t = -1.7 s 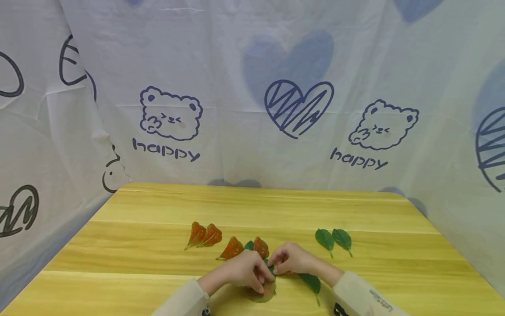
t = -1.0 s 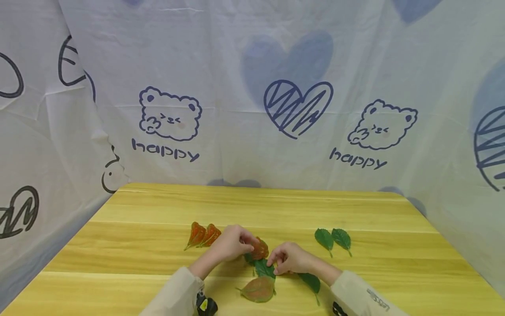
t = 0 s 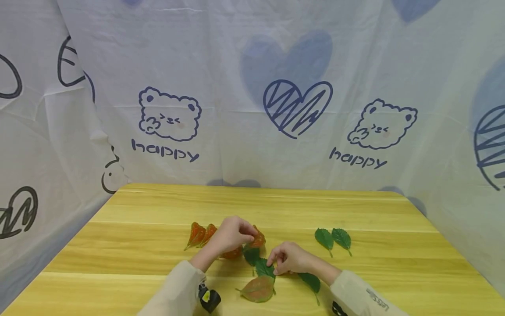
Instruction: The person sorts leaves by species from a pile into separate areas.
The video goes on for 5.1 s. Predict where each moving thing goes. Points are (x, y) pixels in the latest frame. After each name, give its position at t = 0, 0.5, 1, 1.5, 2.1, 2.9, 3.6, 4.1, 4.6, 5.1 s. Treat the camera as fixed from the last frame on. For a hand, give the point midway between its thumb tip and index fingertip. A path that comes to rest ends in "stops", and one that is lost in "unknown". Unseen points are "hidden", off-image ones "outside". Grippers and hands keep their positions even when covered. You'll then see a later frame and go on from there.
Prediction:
red leaf: (257, 238) (240, 221) (230, 228) stops
left hand: (254, 233) (237, 219) (228, 226) (226, 233) (225, 234) (235, 236) (239, 247) (239, 251) stops
right hand: (268, 265) (268, 265) (268, 265) (268, 265) (268, 265) (269, 265) (268, 265) (268, 263) (267, 260) (264, 245)

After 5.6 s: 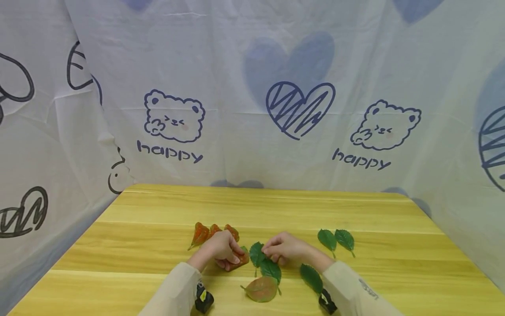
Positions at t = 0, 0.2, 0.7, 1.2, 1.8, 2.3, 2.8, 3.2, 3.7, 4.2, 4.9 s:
green leaf: (257, 254) (258, 254) (266, 247) (280, 241) (304, 237) (323, 235) (344, 232) (356, 232) (367, 235) (361, 239) (361, 240)
right hand: (261, 247) (261, 245) (268, 238) (281, 234) (303, 231) (321, 229) (342, 227) (353, 228) (362, 230) (358, 233) (358, 232)

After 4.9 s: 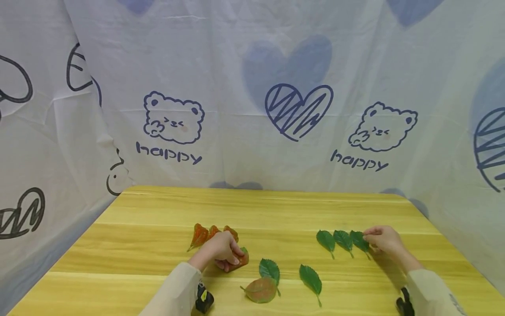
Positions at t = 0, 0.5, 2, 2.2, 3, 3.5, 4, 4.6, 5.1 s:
red leaf: (239, 260) (239, 260) (240, 259) (240, 259) (239, 259) (233, 261) (220, 258) (201, 254) (188, 260)
left hand: (240, 255) (240, 255) (240, 255) (240, 255) (240, 254) (235, 253) (223, 248) (206, 244) (192, 249)
right hand: (356, 232) (344, 228) (303, 263) (302, 266) stops

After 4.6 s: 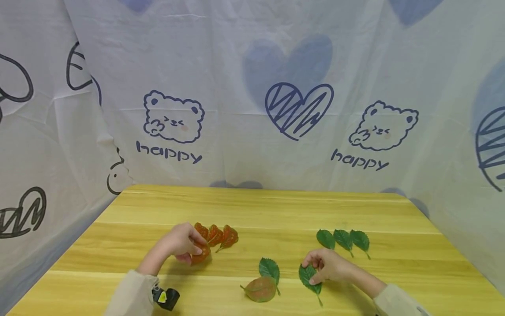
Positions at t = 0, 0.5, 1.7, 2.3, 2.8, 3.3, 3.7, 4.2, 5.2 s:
red leaf: (200, 254) (188, 259) (186, 263) stops
left hand: (206, 243) (192, 248) (190, 246) (209, 242) (228, 247) (244, 250) (254, 261) (260, 277) (252, 285)

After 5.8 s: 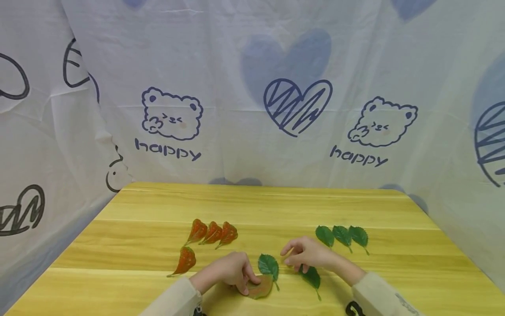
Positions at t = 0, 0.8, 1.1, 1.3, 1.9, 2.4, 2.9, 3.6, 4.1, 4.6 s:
broad green leaf: (268, 266) (268, 266) (268, 266) (266, 266) (279, 256) (299, 252) (316, 260) (336, 267) (341, 268) (341, 268)
right hand: (280, 254) (273, 259) (271, 260) (271, 259) (281, 247) (301, 246) (317, 251) (335, 259) (340, 262) (341, 261)

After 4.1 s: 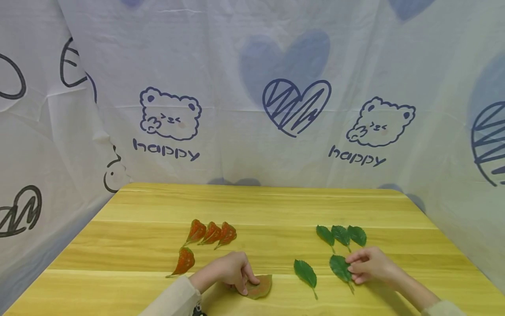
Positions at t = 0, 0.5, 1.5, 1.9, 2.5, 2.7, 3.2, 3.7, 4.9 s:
broad green leaf: (340, 268) (340, 268) (346, 280) stops
red leaf with pale brown underside: (259, 286) (259, 286) (260, 286) (260, 286) (260, 286) (260, 286) (260, 285) (257, 275) (228, 260)
left hand: (251, 282) (251, 282) (251, 282) (252, 283) (252, 285) (252, 286) (251, 286) (251, 277) (226, 256)
right hand: (339, 262) (340, 261) (308, 256) (303, 264) stops

